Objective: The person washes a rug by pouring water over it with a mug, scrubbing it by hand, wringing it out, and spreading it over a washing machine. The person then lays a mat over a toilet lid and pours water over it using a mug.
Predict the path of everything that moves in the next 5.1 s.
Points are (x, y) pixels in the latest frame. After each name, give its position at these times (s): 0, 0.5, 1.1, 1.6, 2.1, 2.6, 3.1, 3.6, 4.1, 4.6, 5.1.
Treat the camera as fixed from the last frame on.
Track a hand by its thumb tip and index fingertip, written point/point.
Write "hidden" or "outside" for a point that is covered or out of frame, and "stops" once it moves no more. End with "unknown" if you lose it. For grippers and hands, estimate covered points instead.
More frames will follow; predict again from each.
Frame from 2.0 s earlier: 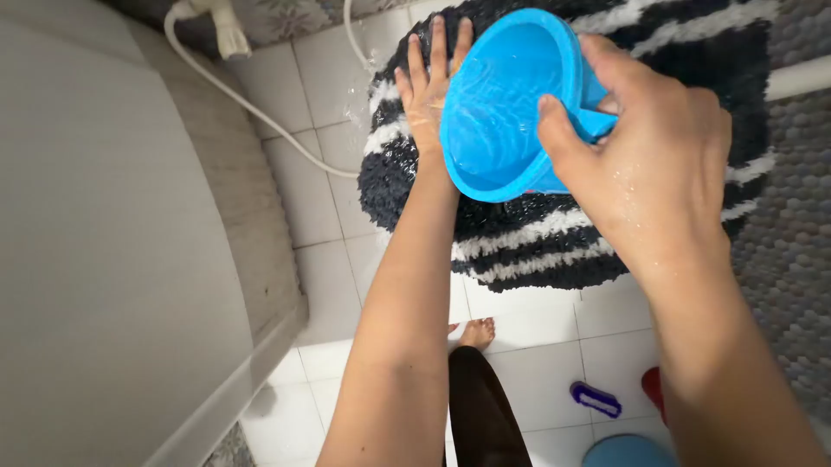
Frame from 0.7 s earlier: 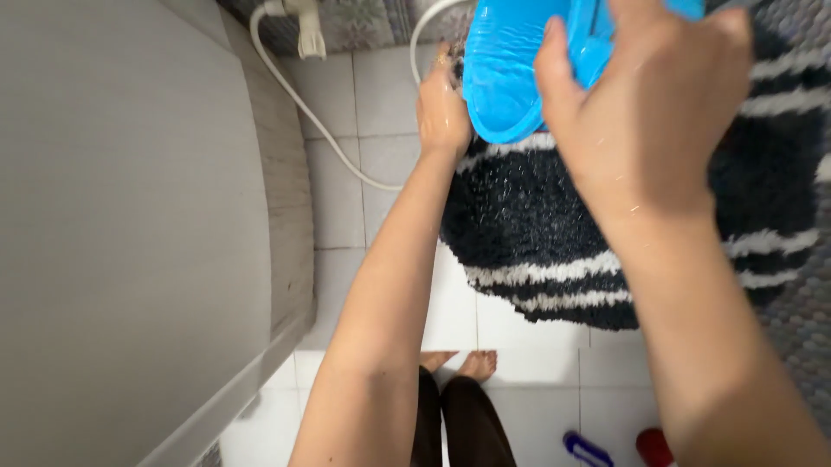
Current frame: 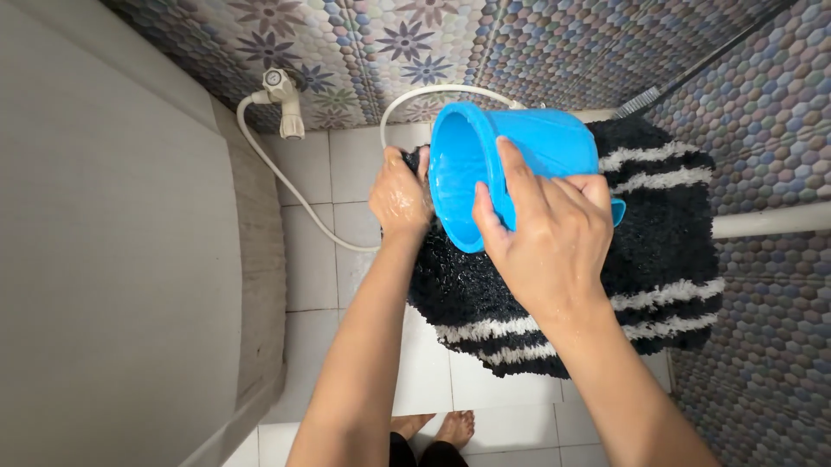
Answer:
blue plastic mug: (509, 166) (537, 226) (555, 336) (557, 428) outside outside outside outside outside outside outside
black shaggy mat with white stripes: (565, 246) (578, 258) (568, 265) (555, 263) (537, 239) stops
left hand: (425, 159)/(406, 172) (458, 246)/(409, 215) (445, 337)/(444, 325) (431, 335)/(411, 333) outside outside outside outside outside outside outside
right hand: (482, 186)/(502, 142) (503, 257)/(516, 219) (503, 384)/(506, 354) outside/(509, 440) outside outside outside outside outside outside outside

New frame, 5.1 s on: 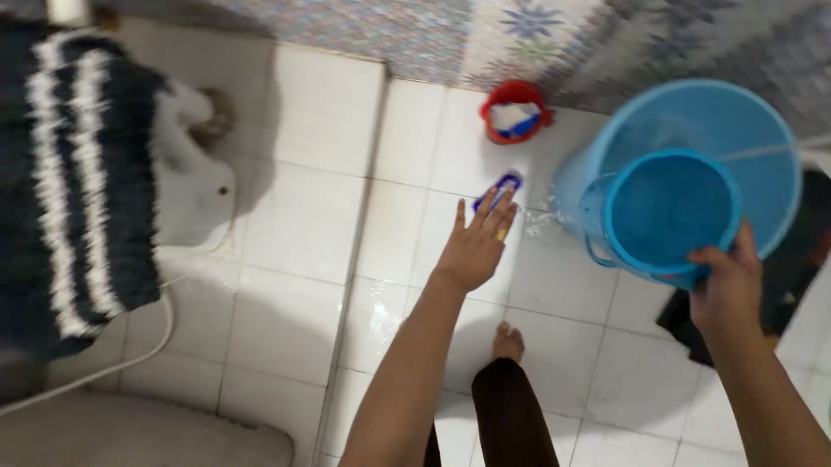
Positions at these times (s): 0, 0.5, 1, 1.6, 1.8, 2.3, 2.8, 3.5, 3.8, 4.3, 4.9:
blue plastic mug: (670, 214) (376, 222) (100, 234) (23, 206) outside outside outside outside outside outside outside
black shaggy mat with white stripes: (52, 195) (52, 195) (52, 195) (52, 195) (52, 195) (52, 195) (52, 195) (90, 166) (26, 193) (31, 221) (59, 205)
left hand: (495, 245)/(512, 205) (257, 211)/(250, 181) (119, 192)/(84, 162) (70, 179)/(28, 168) (31, 167)/outside (38, 169)/outside (18, 210)/outside (51, 314)/(72, 323) outside/(2, 330) outside (59, 252)/outside
right hand: (691, 259)/(716, 200) (406, 252)/(413, 186) (128, 244)/(126, 182) (29, 204)/(30, 152) outside outside outside outside outside outside outside

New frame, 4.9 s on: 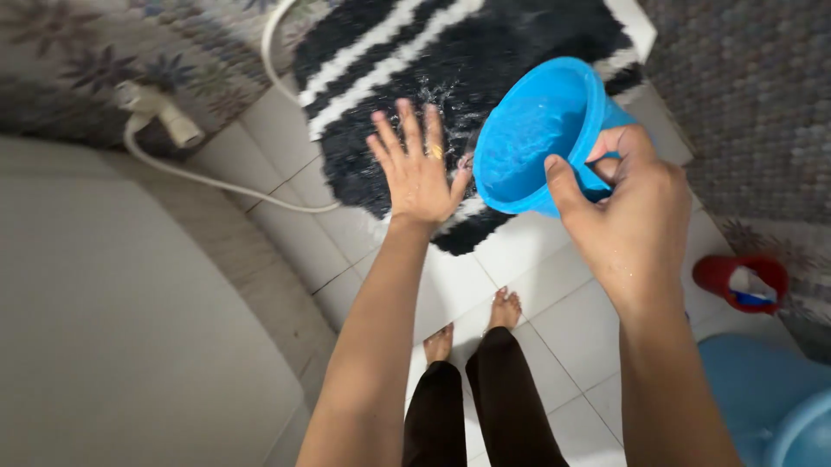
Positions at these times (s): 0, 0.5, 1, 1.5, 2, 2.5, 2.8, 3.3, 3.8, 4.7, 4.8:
blue plastic mug: (545, 136) (736, 80) (723, 10) outside outside (624, 28) (652, 117) outside outside (763, 415) (755, 411)
left hand: (465, 157)/(416, 107) (585, 157)/(542, 66) (583, 121)/(602, 65) outside outside (480, 76)/(442, 31) (474, 139)/(451, 94) (648, 277)/(655, 265) (788, 411)/(790, 404) (761, 421)/(755, 401) (757, 418)/(749, 399)
right hand: (553, 161)/(590, 160) (720, 110)/(773, 107) (680, 67)/(739, 52) outside outside (548, 127)/(572, 117) (561, 192)/(593, 184) (770, 318)/(825, 333) outside (740, 412)/(775, 403) (735, 405)/(768, 400)

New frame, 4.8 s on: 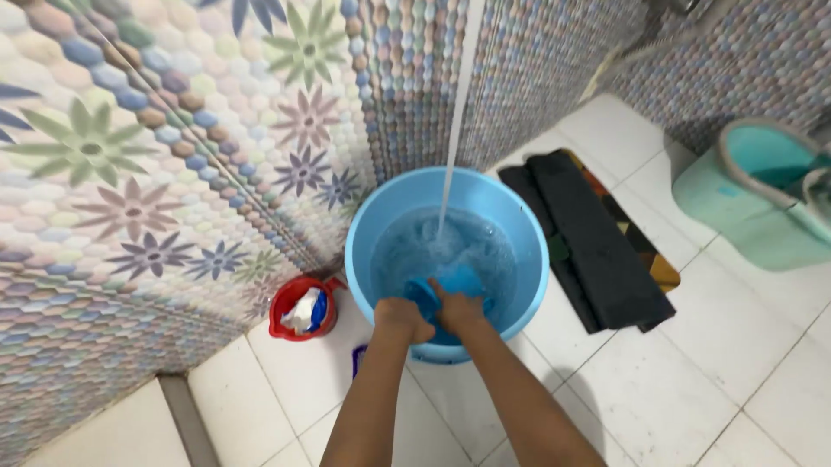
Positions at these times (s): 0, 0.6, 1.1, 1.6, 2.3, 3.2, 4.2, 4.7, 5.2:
blue plastic mug: (444, 293) (441, 299) (426, 287) (445, 268) outside outside hidden hidden hidden
left hand: (422, 331)/(410, 327) (417, 333)/(410, 331) (382, 294)/(370, 269) (303, 434)/(297, 387) outside outside unknown
right hand: (440, 314)/(430, 281) (454, 310)/(440, 275) (456, 299)/(453, 266) (474, 300)/(479, 256) outside outside outside outside outside

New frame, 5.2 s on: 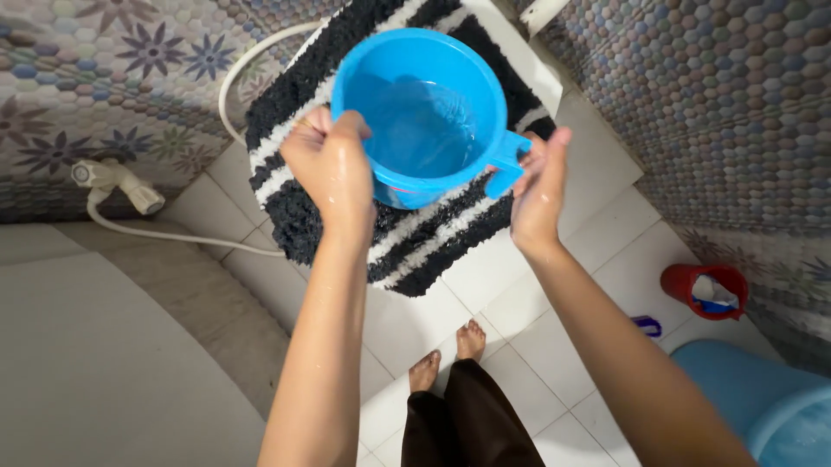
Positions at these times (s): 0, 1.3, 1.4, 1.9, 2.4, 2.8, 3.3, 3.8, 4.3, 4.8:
blue plastic mug: (419, 117) (449, 91) (436, 99) (407, 142) (531, 163) (481, 173) (436, 194) (430, 221) (485, 207) (562, 210)
right hand: (552, 125)/(500, 134) (448, 100)/(482, 62) (428, 119)/(463, 83) (379, 225)/(434, 202) (492, 263)/(543, 251) (427, 293)/(457, 280) (386, 330)/(394, 310) (389, 378)/(404, 353) (469, 295)/(487, 280) (555, 288)/(582, 277)

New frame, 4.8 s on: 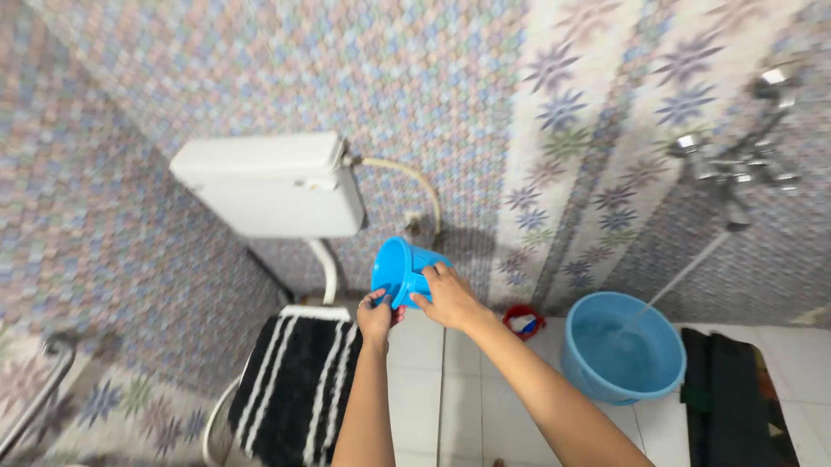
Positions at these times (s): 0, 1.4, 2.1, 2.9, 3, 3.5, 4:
blue plastic mug: (408, 272) (672, 223) (666, 312) (628, 339) (628, 339) (628, 339) hidden
left hand: (387, 296)/(385, 291) (657, 217)/(647, 214) (640, 264)/(626, 258) (716, 235)/(696, 213) (738, 220)/(719, 199) (616, 117)/(602, 119) (299, 197)/(297, 193)
right hand: (415, 298)/(426, 271) (727, 253)/(733, 250) (721, 311)/(721, 305) (765, 248)/(764, 240) (805, 232)/(798, 225) (799, 114)/(767, 115) (483, 123)/(469, 119)

